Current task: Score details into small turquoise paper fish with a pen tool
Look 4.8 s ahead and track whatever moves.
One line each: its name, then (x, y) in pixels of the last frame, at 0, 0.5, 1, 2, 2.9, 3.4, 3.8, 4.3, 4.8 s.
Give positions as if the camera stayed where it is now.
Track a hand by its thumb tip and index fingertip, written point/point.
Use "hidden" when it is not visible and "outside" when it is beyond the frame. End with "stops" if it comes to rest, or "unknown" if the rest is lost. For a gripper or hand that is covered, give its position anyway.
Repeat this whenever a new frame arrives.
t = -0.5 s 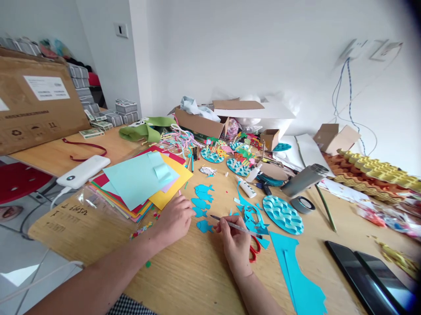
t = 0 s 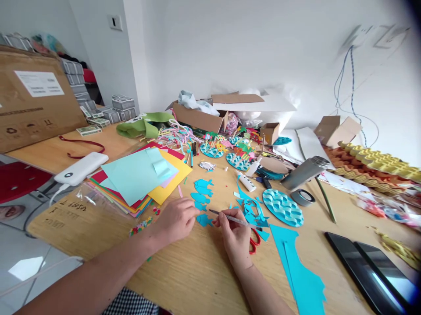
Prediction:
left hand: (191, 215)/(200, 218) (202, 244)/(201, 245) (194, 246)/(204, 233) (188, 236)/(201, 232) (187, 233)/(202, 233) stops

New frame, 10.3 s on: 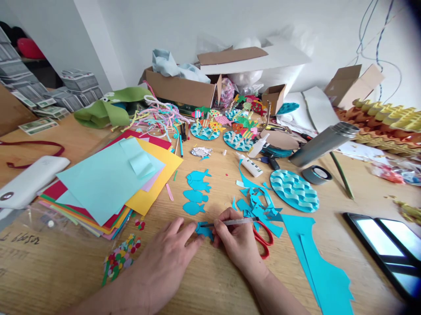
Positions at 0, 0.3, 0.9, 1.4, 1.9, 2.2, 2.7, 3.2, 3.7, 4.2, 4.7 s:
left hand: (180, 246)/(202, 239) (179, 248)/(201, 241) (179, 247)/(202, 239) (193, 249)/(202, 240) (206, 259)/(208, 236) (204, 259)/(207, 238) (204, 259)/(207, 238) (200, 261)/(205, 237) (202, 259)/(206, 239) (202, 258)/(206, 240) (198, 258)/(201, 239)

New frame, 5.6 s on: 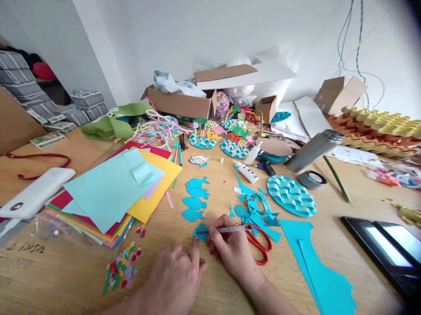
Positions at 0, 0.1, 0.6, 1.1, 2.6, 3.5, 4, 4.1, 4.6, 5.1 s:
slim gray pen tool: (224, 229) (224, 229) (224, 229) (224, 229) (224, 230) (224, 229) (224, 229) (224, 229) (237, 236) (219, 237)
left hand: (196, 260)/(196, 245) (198, 259)/(196, 246) (197, 259)/(196, 245) (197, 259)/(195, 244) (193, 262)/(195, 245) (194, 261)/(196, 244) (194, 261)/(195, 245) (195, 260)/(195, 246) (196, 260)/(198, 243) (193, 247)/(193, 253)
right hand: (205, 225)/(213, 234) (205, 225)/(213, 234) (205, 226)/(213, 234) (206, 224)/(213, 234) (205, 225)/(213, 233) (205, 224)/(213, 234) (204, 225)/(214, 234) (204, 225)/(214, 235) (222, 220)/(216, 213) (216, 231)/(203, 226)

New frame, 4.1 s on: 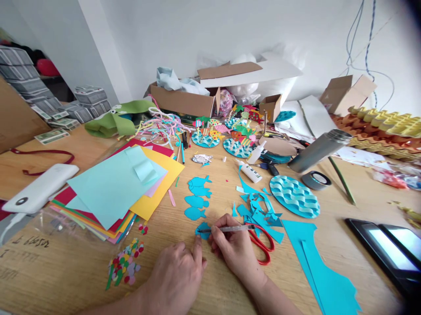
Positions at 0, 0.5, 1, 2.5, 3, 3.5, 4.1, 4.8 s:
slim gray pen tool: (226, 228) (240, 236) (221, 236) (230, 233) (235, 231) (231, 214) (216, 181) (212, 233)
small turquoise paper fish: (203, 231) (203, 231) (202, 233) (200, 228) (204, 221) (202, 205) (198, 181) (197, 186)
left hand: (197, 258)/(197, 244) (197, 258)/(199, 242) (195, 245)/(195, 251) unknown
right hand: (207, 224)/(216, 233) (225, 219)/(219, 212) (219, 230)/(206, 224) (208, 232)/(210, 222) (213, 227)/(218, 220) (212, 207)/(217, 203) (206, 178)/(207, 175) (207, 227)/(195, 229)

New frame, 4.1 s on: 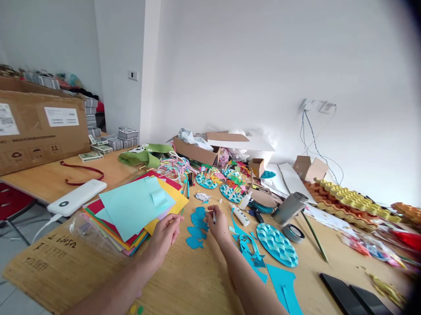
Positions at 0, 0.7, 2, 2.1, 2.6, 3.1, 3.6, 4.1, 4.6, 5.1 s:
slim gray pen tool: (214, 216) (209, 260) (220, 251) stops
small turquoise paper fish: (194, 242) (193, 243) (201, 258) (201, 258) (200, 261) stops
left hand: (182, 216)/(183, 222) (192, 229)/(190, 240) (187, 274)/(194, 280) (188, 275)/(194, 278) (188, 275)/(194, 275) (188, 277)/(194, 275) (190, 274)/(196, 264) (190, 276)/(194, 264) (190, 270)/(192, 265) (189, 270)/(191, 265)
right hand: (207, 212)/(208, 210) (205, 255)/(195, 255) (203, 247)/(206, 253) (205, 247)/(209, 254) stops

